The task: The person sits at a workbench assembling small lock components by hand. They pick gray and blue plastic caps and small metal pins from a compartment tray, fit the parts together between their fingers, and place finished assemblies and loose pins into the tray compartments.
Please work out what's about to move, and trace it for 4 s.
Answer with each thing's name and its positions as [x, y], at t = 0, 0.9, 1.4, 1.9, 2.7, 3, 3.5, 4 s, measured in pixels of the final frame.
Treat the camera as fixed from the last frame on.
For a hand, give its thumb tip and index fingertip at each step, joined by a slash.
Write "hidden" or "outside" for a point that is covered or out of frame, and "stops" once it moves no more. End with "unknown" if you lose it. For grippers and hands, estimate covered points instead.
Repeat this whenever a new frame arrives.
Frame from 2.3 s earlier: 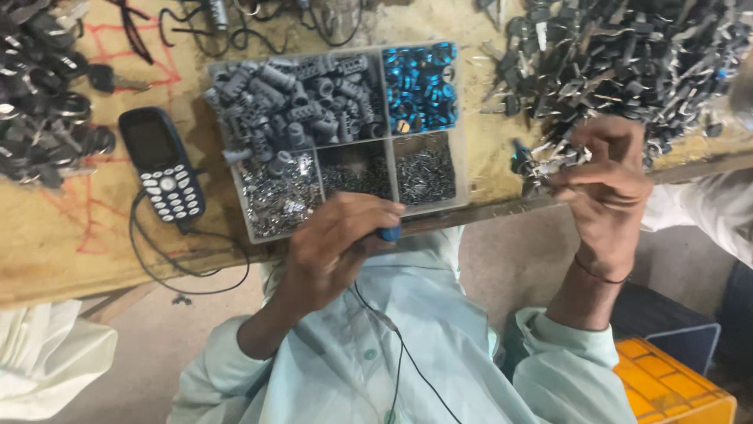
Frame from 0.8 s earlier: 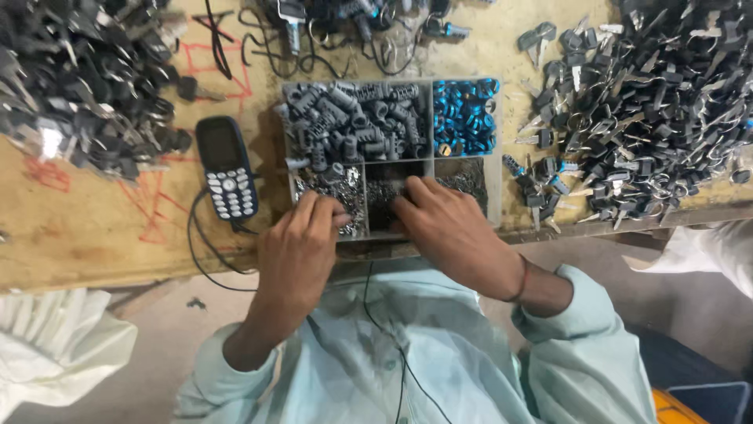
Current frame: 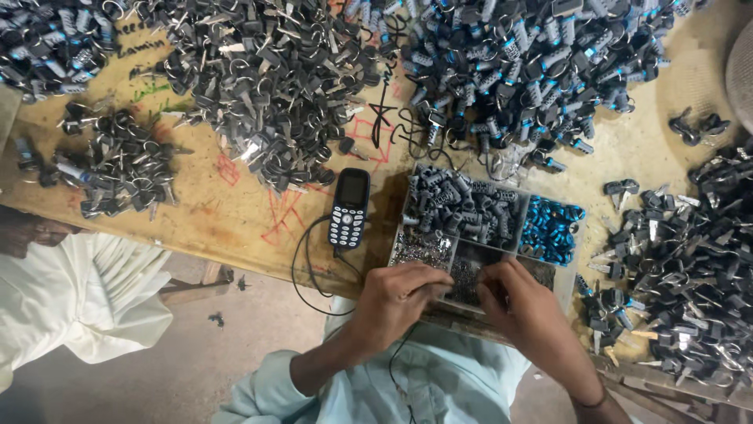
left hand: [443, 292]/[446, 275] [483, 309]/[486, 298] [472, 298]/[475, 294] [483, 309]/[483, 301] [487, 315]/[490, 306] [487, 320]/[491, 311] [472, 338]/[476, 334] [472, 314]/[476, 313]
right hand: [485, 293]/[489, 282] [503, 307]/[521, 292] [521, 298]/[534, 288] [523, 305]/[528, 300] [506, 320]/[502, 319] [501, 321]/[524, 312] [487, 343]/[495, 315] [523, 250]/[536, 233]

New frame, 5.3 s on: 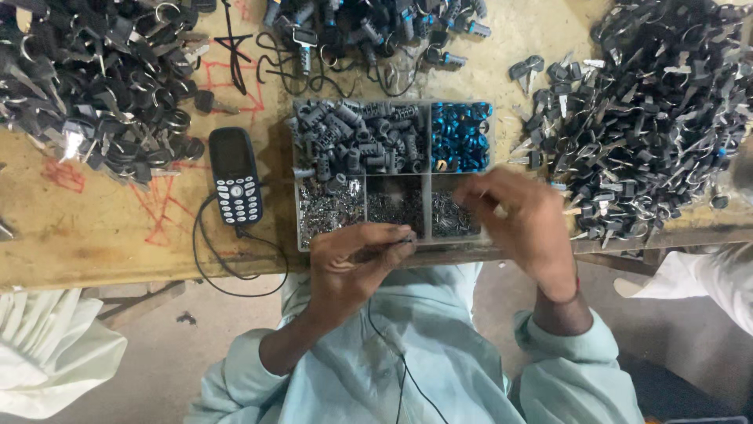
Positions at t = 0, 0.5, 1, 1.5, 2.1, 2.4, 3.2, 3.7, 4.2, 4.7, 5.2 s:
bunch of black keys with lock cylinders: [524, 201] [524, 201] [524, 201] [525, 200] [517, 213] [558, 198] [489, 234] [469, 289] [449, 293] [448, 260] [516, 266]
blue lock cap: hidden [446, 227] [426, 227] [403, 227] [396, 223] [410, 241] [429, 259] [441, 270] hidden hidden hidden
left hand: [405, 249]/[406, 233] [402, 261]/[422, 238] [412, 250]/[417, 221] [401, 234]/[404, 218] [396, 235]/[392, 214] [405, 246]/[412, 228] [414, 285]/[428, 266] [424, 281]/[440, 258] [407, 292]/[430, 268] [431, 263]/[442, 238] [419, 266]/[430, 221]
right hand: [465, 198]/[460, 190] [461, 230]/[446, 217] [438, 233]/[433, 213] [547, 206]/[535, 191] [500, 211]/[508, 205] [545, 220]/[543, 205] [474, 295]/[440, 247] [468, 277]/[452, 232] [459, 279]/[447, 242] [466, 252]/[470, 189] [533, 264]/[565, 186]

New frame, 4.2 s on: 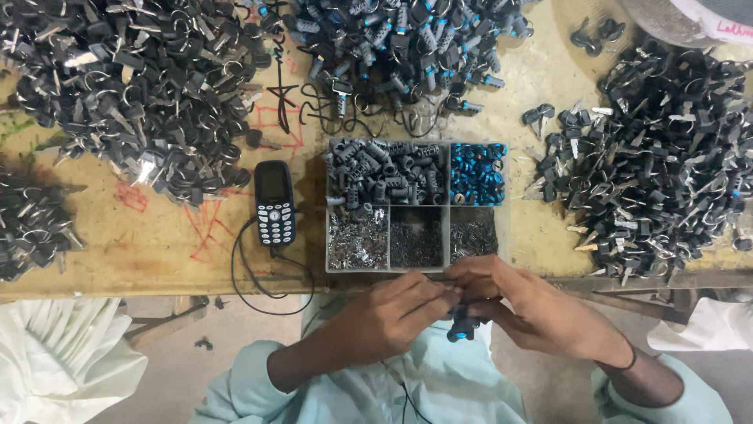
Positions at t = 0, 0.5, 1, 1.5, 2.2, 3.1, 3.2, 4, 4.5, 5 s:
bunch of black keys with lock cylinders: [466, 320] [464, 290] [529, 299] [541, 214] stops
left hand: [425, 321]/[448, 298] [449, 292]/[460, 268] [437, 295]/[448, 252] [370, 250]/[363, 249] [370, 250]/[368, 242] [370, 248]/[367, 237] [379, 255]/[381, 247] [420, 277]/[427, 268] [419, 246]/[422, 237] [414, 246]/[417, 236]
right hand: [477, 311]/[465, 273] [482, 284]/[486, 224] [549, 298]/[575, 223] [432, 258]/[436, 246] [437, 244]/[431, 232] [429, 255]/[431, 244] [429, 259]/[425, 260] [438, 272]/[433, 277] [436, 235]/[430, 236] [434, 246]/[430, 234]

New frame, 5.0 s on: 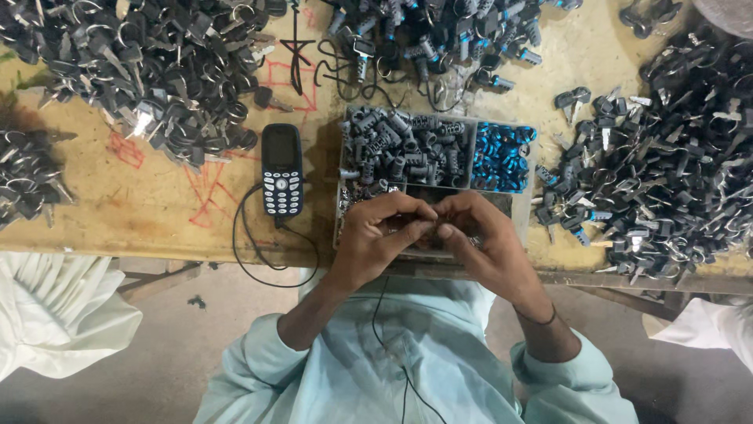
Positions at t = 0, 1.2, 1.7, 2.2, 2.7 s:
left hand: [424, 226]/[429, 216] [423, 237]/[431, 229] [421, 242]/[426, 226] [424, 269]/[429, 260] [430, 263]/[434, 256]
right hand: [445, 228]/[442, 215] [441, 238]/[443, 231] [439, 245]/[438, 236] [450, 269]/[456, 247] [457, 253]/[458, 239]

